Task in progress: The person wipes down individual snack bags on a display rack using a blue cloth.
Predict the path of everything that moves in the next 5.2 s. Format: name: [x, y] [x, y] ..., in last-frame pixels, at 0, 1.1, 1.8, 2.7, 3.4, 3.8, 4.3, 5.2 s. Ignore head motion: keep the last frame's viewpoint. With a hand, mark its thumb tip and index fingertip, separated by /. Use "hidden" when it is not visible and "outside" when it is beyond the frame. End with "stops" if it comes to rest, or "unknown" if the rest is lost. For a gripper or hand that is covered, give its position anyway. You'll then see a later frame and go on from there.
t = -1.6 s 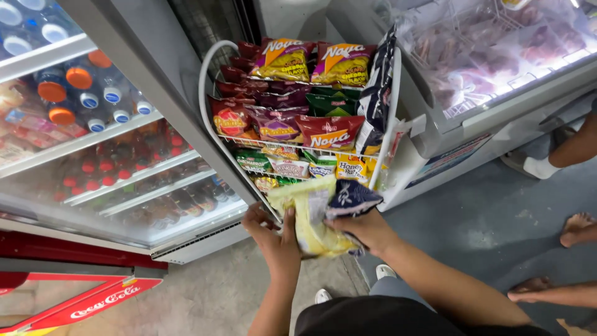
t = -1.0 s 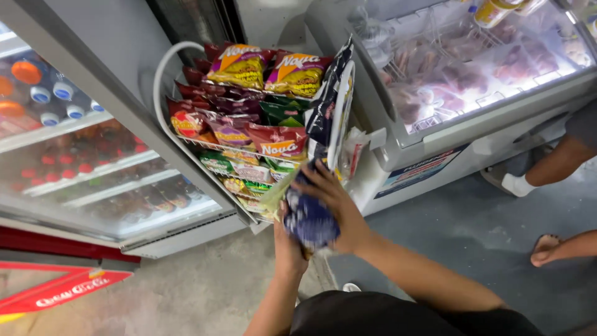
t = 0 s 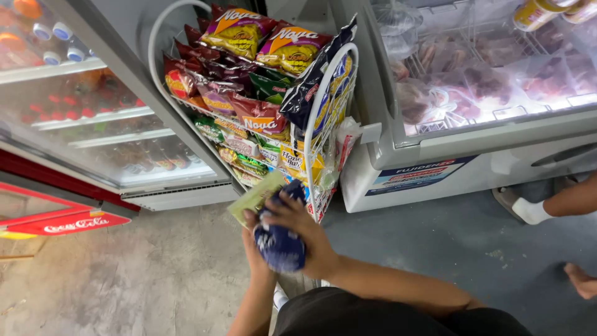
pale yellow Oishi Bread Pan snack bag: [259, 207] [274, 196] [279, 213] [257, 197] [274, 185] [261, 197] [272, 198] [279, 219]
blue cloth with white leaf pattern: [281, 238] [316, 193] [334, 196] [278, 230] [323, 218] [311, 250] [299, 232] [303, 214]
left hand: [247, 218]/[265, 209] [255, 203]/[235, 190] [228, 205]/[274, 180] [240, 207]/[264, 187] [255, 210]/[225, 190] [239, 203]/[250, 183] [270, 208]/[294, 187] [269, 215]/[285, 193]
right hand: [274, 248]/[269, 216] [306, 195]/[309, 173] [338, 206]/[335, 159] [270, 244]/[261, 198] [300, 228]/[303, 191] [308, 267]/[286, 248] [292, 233]/[275, 203] [284, 240]/[278, 191]

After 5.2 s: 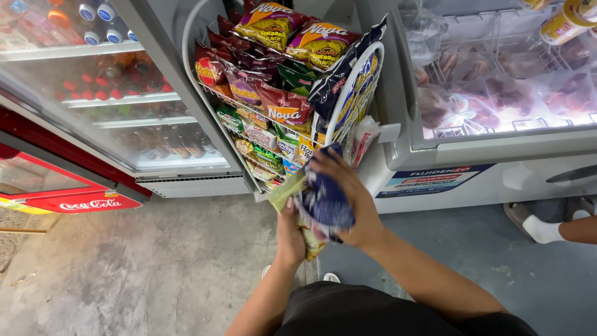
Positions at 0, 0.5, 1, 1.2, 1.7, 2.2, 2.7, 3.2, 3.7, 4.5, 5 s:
pale yellow Oishi Bread Pan snack bag: [297, 207] [301, 215] [316, 185] [327, 178] [327, 177] [318, 185] [318, 191] [316, 198] [282, 201] [284, 214] [276, 204]
blue cloth with white leaf pattern: [326, 198] [320, 191] [357, 197] [367, 194] [369, 194] [365, 201] [358, 197] [361, 200] [333, 227] [300, 192] [287, 177]
left hand: [288, 202]/[303, 183] [267, 207]/[286, 188] [312, 217]/[299, 197] [311, 220]/[305, 209] [306, 211]/[298, 211] [306, 199]/[300, 187] [305, 203]/[301, 194] [293, 206]/[303, 202] [258, 199]/[280, 169] [276, 200]/[287, 181] [259, 184]/[272, 167]
right hand: [305, 223]/[305, 173] [321, 195]/[318, 174] [343, 200]/[342, 190] [350, 198]/[348, 190] [351, 196]/[350, 189] [347, 203]/[351, 175] [340, 206]/[342, 184] [338, 205]/[339, 181] [342, 233]/[343, 178] [290, 206]/[285, 175] [281, 199]/[272, 163]

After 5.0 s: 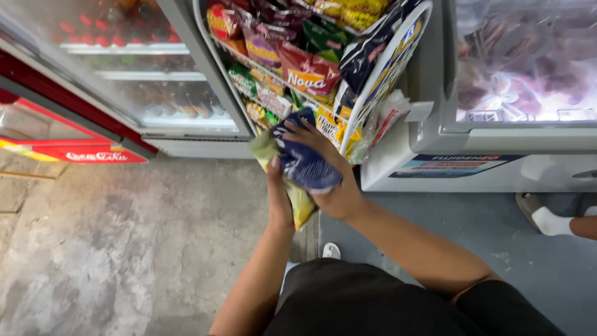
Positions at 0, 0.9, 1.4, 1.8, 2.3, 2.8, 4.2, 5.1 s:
pale yellow Oishi Bread Pan snack bag: [287, 182] [199, 163] [265, 168] [257, 172] [256, 165] [253, 188] [258, 173] [254, 188]
blue cloth with white leaf pattern: [306, 157] [304, 186] [323, 190] [310, 191] [287, 191] [284, 198] [312, 206] [273, 182]
left hand: [271, 159]/[285, 140] [173, 181]/[191, 139] [240, 191]/[252, 168] [262, 180]/[249, 164] [263, 193]/[271, 171] [258, 200]/[275, 182] [239, 181]/[249, 157] [249, 194]/[259, 167]
right hand: [297, 181]/[290, 140] [297, 194]/[295, 163] [304, 191]/[300, 173] [304, 201]/[292, 187] [277, 224]/[264, 188] [277, 223]/[260, 188] [291, 220]/[289, 202] [256, 197]/[240, 166]

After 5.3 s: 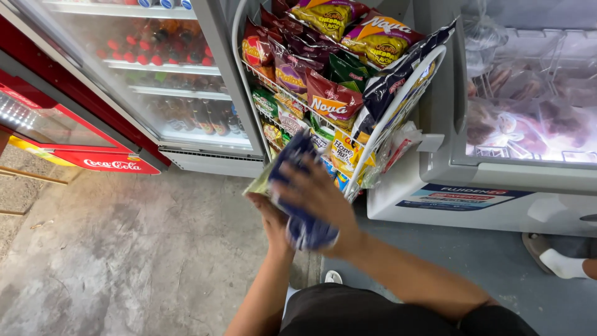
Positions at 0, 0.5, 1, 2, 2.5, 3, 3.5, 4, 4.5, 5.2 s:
pale yellow Oishi Bread Pan snack bag: [265, 185] [269, 173] [289, 173] [270, 175] [294, 211] [309, 200] [298, 228] [302, 216] [283, 191] [285, 188]
blue cloth with white leaf pattern: [303, 198] [304, 201] [355, 176] [302, 215] [321, 186] [360, 158] [303, 198] [343, 198] [349, 173] [301, 206]
left hand: [249, 198]/[278, 176] [247, 196]/[273, 172] [240, 189]/[261, 166] [258, 194]/[270, 169] [274, 204]/[291, 194] [292, 206]/[289, 180] [282, 198]/[284, 194] [273, 194]/[275, 193] [234, 202]/[245, 201] [286, 206]/[291, 188]
right hand: [286, 220]/[281, 181] [289, 223]/[281, 193] [331, 186]/[334, 172] [289, 237]/[277, 210] [299, 197]/[293, 164] [332, 172]/[333, 152] [299, 229]/[273, 167] [338, 243]/[309, 166] [333, 191]/[334, 173] [289, 202]/[297, 158]

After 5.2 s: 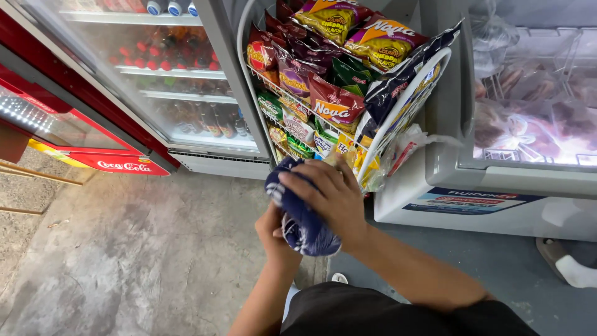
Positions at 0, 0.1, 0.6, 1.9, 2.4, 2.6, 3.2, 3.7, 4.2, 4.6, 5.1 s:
pale yellow Oishi Bread Pan snack bag: [288, 194] [288, 193] [289, 191] [304, 221] [281, 201] [317, 214] [304, 241] [305, 196] [327, 206] [326, 215] [292, 184]
blue cloth with white leaf pattern: [303, 213] [310, 216] [360, 162] [335, 206] [350, 197] [364, 194] [334, 240] [371, 173] [374, 179] [341, 196] [343, 166]
left hand: [289, 211]/[294, 193] [289, 212]/[294, 206] [257, 200]/[264, 193] [280, 201]/[280, 197] [235, 192]/[232, 189] [305, 234]/[301, 194] [313, 238]/[314, 228] [297, 213]/[297, 199] [309, 186]/[303, 183] [308, 198]/[312, 191] [255, 163]/[259, 164]
right hand: [291, 208]/[299, 165] [290, 205]/[290, 176] [361, 163]/[359, 166] [321, 214]/[306, 178] [324, 225]/[331, 165] [350, 216]/[329, 174] [304, 240]/[305, 205] [353, 181]/[353, 169] [353, 189]/[350, 156] [312, 189]/[323, 163] [337, 183]/[333, 174]

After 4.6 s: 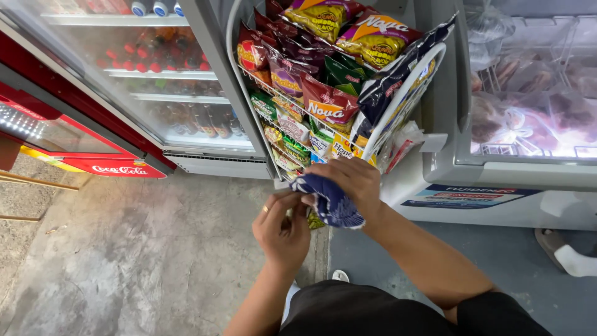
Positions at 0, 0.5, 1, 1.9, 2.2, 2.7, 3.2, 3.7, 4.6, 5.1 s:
pale yellow Oishi Bread Pan snack bag: [315, 218] [282, 186] [261, 161] [260, 174] [296, 232] [251, 200] [302, 225] [327, 247] [284, 238] [229, 192]
blue cloth with white leaf pattern: [330, 200] [335, 164] [300, 203] [288, 226] [302, 191] [335, 208] [356, 187] [344, 188] [305, 212] [276, 170]
left hand: [297, 201]/[301, 194] [243, 166]/[247, 167] [266, 181]/[266, 158] [246, 197]/[265, 168] [272, 210]/[296, 186] [213, 218]/[234, 188] [226, 217]/[233, 181] [312, 216]/[308, 204] [271, 209]/[267, 210] [205, 158]/[206, 160]
right hand: [301, 193]/[310, 166] [329, 182]/[325, 172] [284, 222]/[281, 184] [275, 249]/[262, 223] [285, 213]/[272, 183] [332, 211]/[330, 208] [336, 203]/[336, 188] [328, 218]/[316, 189] [297, 232]/[283, 185] [261, 179]/[266, 153]

